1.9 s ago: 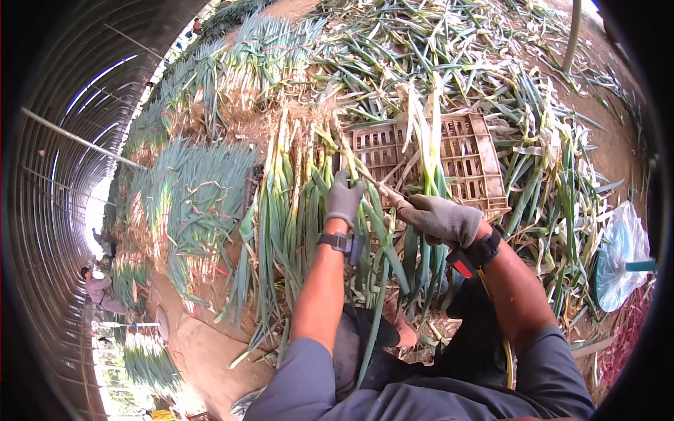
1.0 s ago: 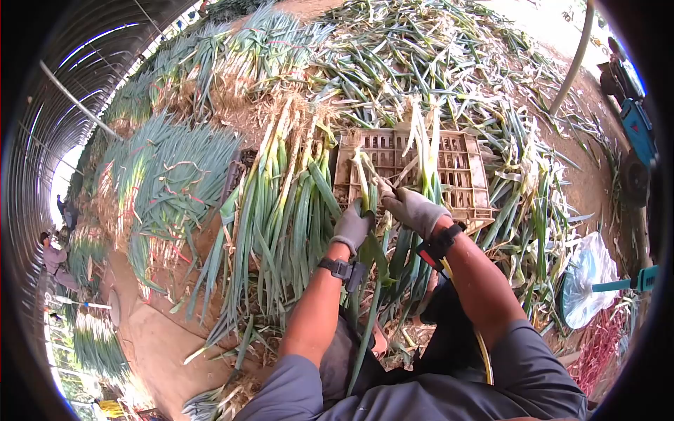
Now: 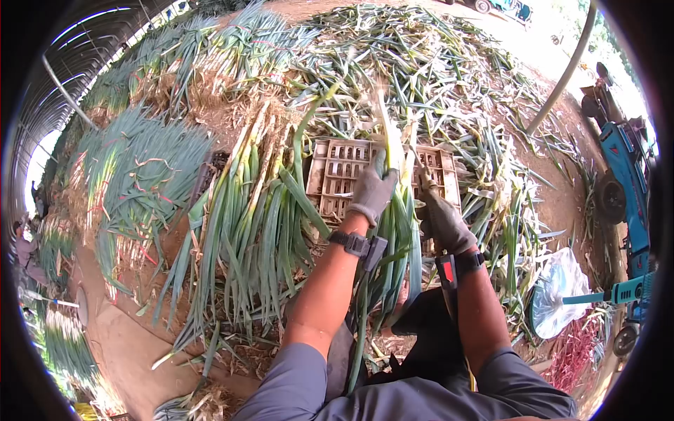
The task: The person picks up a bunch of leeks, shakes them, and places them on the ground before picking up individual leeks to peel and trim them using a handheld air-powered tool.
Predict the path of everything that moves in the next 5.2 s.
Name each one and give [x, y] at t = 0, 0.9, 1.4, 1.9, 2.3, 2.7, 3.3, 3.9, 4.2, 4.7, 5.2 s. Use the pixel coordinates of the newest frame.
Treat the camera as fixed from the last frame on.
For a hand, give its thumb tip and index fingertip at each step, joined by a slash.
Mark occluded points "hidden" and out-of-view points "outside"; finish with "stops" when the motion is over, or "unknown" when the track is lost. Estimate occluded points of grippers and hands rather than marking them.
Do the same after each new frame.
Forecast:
air peeling gun with metal nozzle: [427, 182] [377, 196] [367, 195] [362, 219] [360, 207] [360, 193] [350, 185] [343, 189] [375, 183] [424, 191] [423, 194]
leek with long green leaves: [395, 179] [372, 194] [372, 194] [372, 194] [372, 194] [372, 194] [372, 194] [372, 194] hidden hidden hidden
leek with long green leaves: hidden [254, 210] [248, 203] [318, 196] [321, 194] [323, 192] [332, 207] [316, 219] [332, 189] [375, 188] [360, 192]
left hand: [396, 173]/[384, 151] [254, 217]/[243, 211] [252, 203]/[240, 196] [328, 190]/[315, 176] [332, 201]/[319, 192] [325, 194]/[320, 195] [340, 214]/[337, 209] [321, 224]/[320, 222] [343, 184]/[339, 177] [405, 196]/[389, 177] [416, 207]/[403, 189]
right hand: [429, 190]/[421, 211] [378, 200]/[382, 221] [368, 201]/[372, 217] [364, 226]/[370, 240] [359, 209]/[367, 228] [358, 192]/[365, 215] [351, 186]/[359, 201] [342, 192]/[343, 197] [386, 194]/[380, 215] [438, 204]/[425, 213] [428, 202]/[422, 219]

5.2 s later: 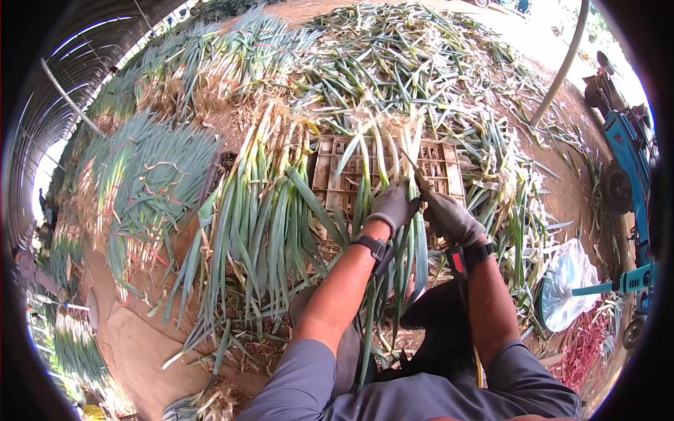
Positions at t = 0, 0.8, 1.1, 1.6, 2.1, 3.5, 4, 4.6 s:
air peeling gun with metal nozzle: [423, 183] [397, 170] [385, 170] [357, 186] [383, 175] [373, 187] [373, 176] [362, 181]
thick leek with broad leaves: hidden [261, 189] [260, 185] [264, 153] [295, 133] [333, 181] [334, 178] [329, 213]
left hand: [418, 197]/[406, 180] [279, 203]/[269, 199] [284, 193]/[268, 183] [271, 156]/[255, 145] [302, 132]/[292, 121] [344, 184]/[330, 178] [347, 180]/[334, 168] [351, 226]/[332, 207]
right hand: [428, 191]/[424, 208] [403, 172]/[403, 201] [390, 180]/[393, 204] [370, 197]/[368, 214] [394, 191]/[386, 206] [373, 184]/[373, 195] [373, 175]/[374, 186] [359, 176]/[360, 185]

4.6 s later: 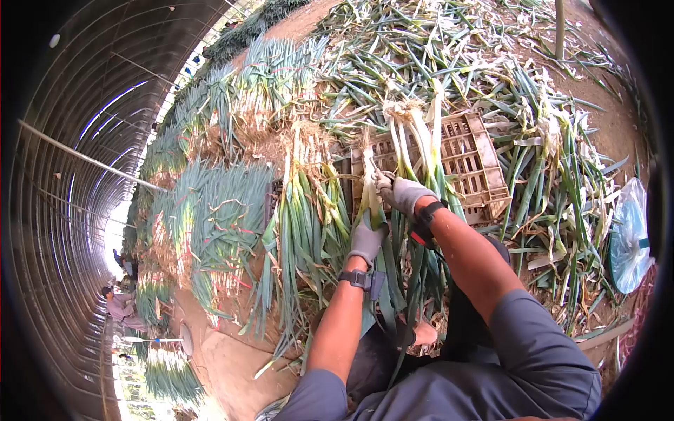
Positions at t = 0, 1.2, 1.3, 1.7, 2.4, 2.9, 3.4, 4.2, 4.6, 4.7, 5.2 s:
air peeling gun with metal nozzle: [383, 183] [404, 195] [395, 202] [388, 210] [388, 211] [385, 191] [386, 198] [381, 189] [384, 185] [394, 178] [419, 145]
thick leek with broad leaves: [370, 216] [399, 188] [399, 188] [399, 188] [399, 188] hidden hidden hidden hidden hidden hidden
leek with yellowed outer leaves: hidden [334, 217] [334, 217] [332, 217] [370, 187] [369, 189] [372, 195] [368, 209] [374, 199] [379, 193] [400, 160]
left hand: [387, 225]/[369, 210] [346, 239]/[340, 242] [342, 240]/[333, 243] [342, 219]/[331, 217] [376, 185]/[365, 176] [381, 196]/[370, 185] [378, 206]/[370, 192] [376, 216]/[366, 203] [381, 201]/[376, 191] [384, 196]/[379, 186] [408, 164]/[396, 152]
right hand: [377, 180]/[385, 185] [406, 200]/[413, 217] [397, 207]/[406, 222] [388, 215]/[399, 228] [387, 217]/[406, 230] [382, 198]/[398, 206] [387, 207]/[407, 208] [377, 194]/[395, 202] [384, 190]/[398, 205] [387, 179]/[400, 195] [427, 154]/[421, 166]

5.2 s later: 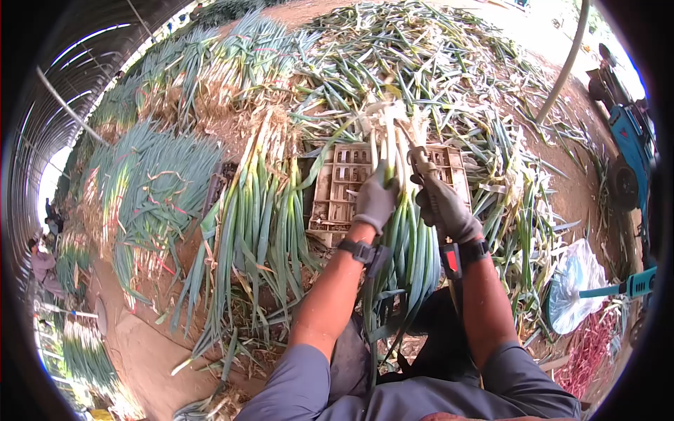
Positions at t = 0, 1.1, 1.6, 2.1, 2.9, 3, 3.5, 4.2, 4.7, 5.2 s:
air peeling gun with metal nozzle: [421, 165] [383, 194] [385, 187] [367, 196] [369, 200] [367, 200] [369, 198] [373, 194] [427, 171] [401, 189]
leek with long green leaves: hidden [296, 187] [293, 189] [306, 175] [348, 192] [347, 195] [346, 202] [335, 194] [390, 179] [382, 188]
left hand: [397, 181]/[386, 165] [300, 198]/[286, 197] [302, 202]/[284, 194] [317, 188]/[297, 169] [355, 211]/[340, 188] [354, 212]/[339, 190] [350, 224]/[338, 198] [351, 205]/[328, 178] [399, 187]/[381, 165] [336, 187]/[323, 179]
right hand: [429, 177]/[415, 187] [383, 194]/[390, 218] [384, 188]/[390, 208] [373, 202]/[379, 222] [370, 205]/[381, 213] [369, 208]/[379, 215] [368, 201]/[383, 216] [370, 196]/[376, 217] [434, 177]/[421, 189] [402, 191]/[404, 209]

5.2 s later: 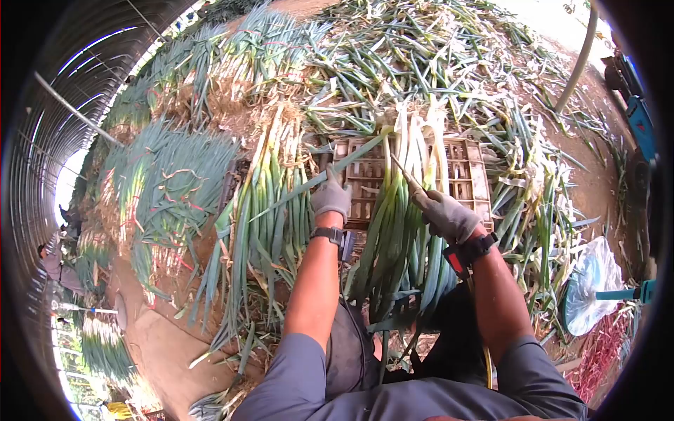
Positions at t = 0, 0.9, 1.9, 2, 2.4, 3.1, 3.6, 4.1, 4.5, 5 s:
air peeling gun with metal nozzle: [415, 188] [392, 183] [382, 211] [384, 216] [412, 206] [373, 209] [364, 196] [378, 183] [384, 185] [454, 180]
leek with long green leaves: [295, 179] [326, 138] [346, 205] [348, 206] [373, 197] [354, 214] [355, 236] [360, 233] [361, 228] [411, 189]
left hand: [349, 185]/[336, 176] [324, 135]/[311, 124] [355, 211]/[346, 201] [353, 211]/[347, 198] [380, 205]/[370, 189] [356, 222]/[351, 205] [359, 246]/[360, 235] [360, 245]/[364, 233] [365, 247]/[365, 232] [410, 206]/[405, 184]
right hand: [416, 192]/[418, 209] [394, 187]/[396, 207] [384, 218]/[392, 237] [386, 225]/[395, 242] [419, 217]/[417, 236] [372, 215]/[387, 225] [359, 197]/[376, 212] [376, 190]/[389, 199] [383, 191]/[394, 198] [455, 190]/[447, 206]

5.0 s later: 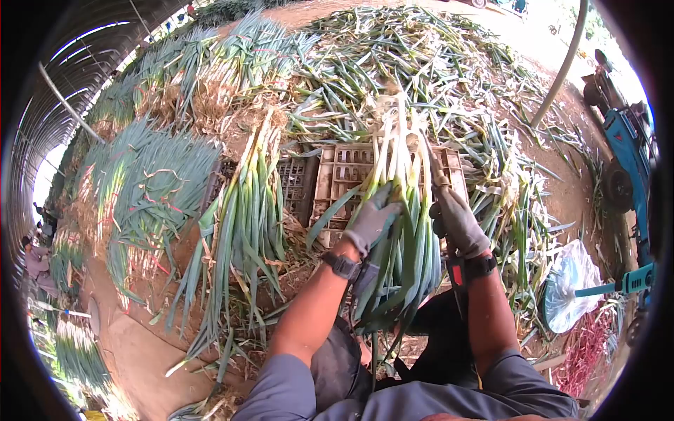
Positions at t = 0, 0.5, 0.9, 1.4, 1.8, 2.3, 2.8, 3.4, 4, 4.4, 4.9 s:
air peeling gun with metal nozzle: [440, 177] [398, 183] [387, 186] [367, 183] [368, 206] [377, 193] [364, 188] [378, 181] [409, 166] [363, 200] [376, 186]
leek with long green leaves: [399, 187] [371, 186] [371, 186] [371, 186] hidden hidden hidden hidden hidden hidden hidden
long straight leek: hidden [219, 208] [225, 207] [237, 172] [315, 187] [329, 197] [331, 228] [328, 240] [396, 209] [355, 203] [355, 203]
leek with long green leaves: hidden hidden hidden hidden hidden hidden hidden hidden hidden [246, 191] [260, 175]
left hand: [399, 201]/[394, 182] [281, 202]/[272, 193] [231, 212]/[221, 210] [243, 167]/[233, 154] [325, 174]/[320, 167] [347, 191]/[341, 174] [343, 230]/[337, 204] [345, 244]/[334, 220] [407, 197]/[396, 185] [254, 205]/[244, 198] [269, 178]/[248, 169]
right hand: [442, 185]/[434, 201] [405, 194]/[398, 208] [396, 195]/[398, 215] [372, 192]/[374, 210] [371, 215]/[375, 230] [378, 193]/[385, 221] [363, 183]/[367, 204] [376, 178]/[373, 199] [418, 172]/[410, 200] [367, 202]/[376, 226] [382, 190]/[385, 212]

